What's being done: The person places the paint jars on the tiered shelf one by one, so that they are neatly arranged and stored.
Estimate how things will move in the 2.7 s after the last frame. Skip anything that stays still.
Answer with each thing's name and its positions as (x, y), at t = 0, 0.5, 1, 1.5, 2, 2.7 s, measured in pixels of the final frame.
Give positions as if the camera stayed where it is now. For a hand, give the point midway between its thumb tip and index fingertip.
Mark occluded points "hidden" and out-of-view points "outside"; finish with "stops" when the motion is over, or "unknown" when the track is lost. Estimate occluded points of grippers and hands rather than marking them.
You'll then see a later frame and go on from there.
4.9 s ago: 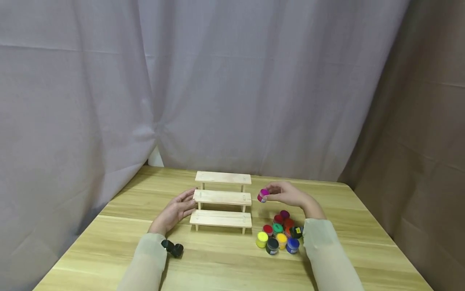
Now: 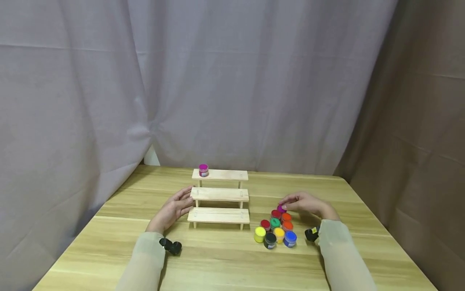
dark magenta paint jar: (281, 210) (281, 209) (281, 208) (281, 206) (278, 196) (256, 182)
right hand: (288, 204) (287, 209) (287, 206) (287, 206) (284, 194) (263, 180)

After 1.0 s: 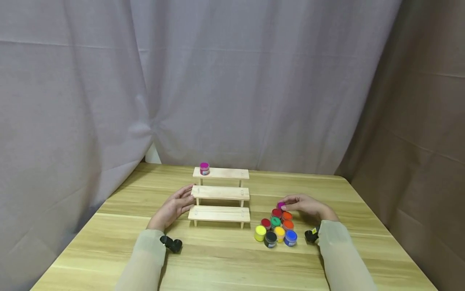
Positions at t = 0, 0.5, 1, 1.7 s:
dark magenta paint jar: (281, 207) (282, 205) (278, 195) (257, 181)
right hand: (288, 205) (287, 205) (285, 194) (264, 179)

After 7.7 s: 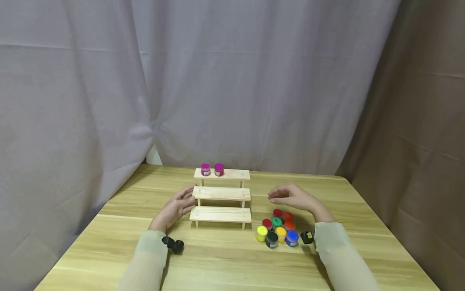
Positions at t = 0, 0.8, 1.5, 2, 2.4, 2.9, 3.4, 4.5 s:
red paint jar: (278, 213) (278, 213) (280, 208) (280, 208) (280, 207) (278, 204) (277, 200) (261, 182)
right hand: (277, 198) (284, 212) (285, 206) (286, 205) (285, 205) (284, 204) (283, 200) (266, 181)

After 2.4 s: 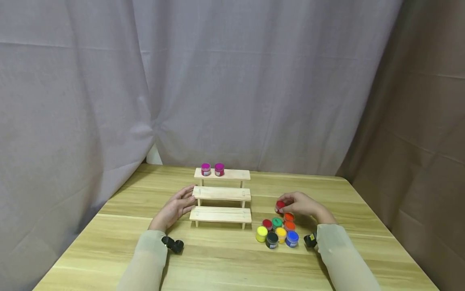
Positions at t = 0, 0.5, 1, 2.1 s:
red paint jar: (280, 207) (279, 205) (277, 201) (261, 182)
right hand: (286, 206) (284, 204) (283, 201) (267, 181)

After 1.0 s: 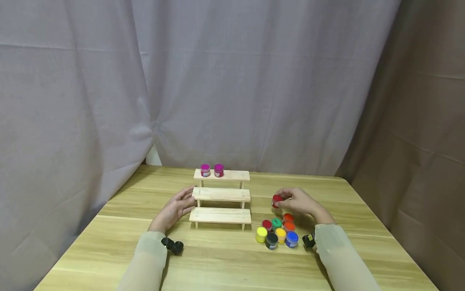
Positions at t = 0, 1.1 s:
red paint jar: (277, 201) (261, 183)
right hand: (282, 201) (266, 182)

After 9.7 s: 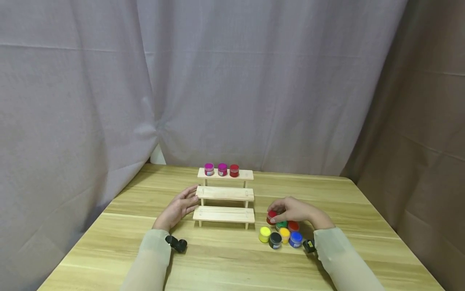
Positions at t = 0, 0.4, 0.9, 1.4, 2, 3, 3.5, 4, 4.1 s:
crimson paint jar: (272, 217) (272, 217) (271, 217) (271, 215) (271, 213) (273, 206) (271, 201) (267, 194) (266, 193)
right hand: (277, 214) (277, 215) (277, 217) (276, 215) (277, 212) (279, 205) (277, 202) (273, 194) (272, 192)

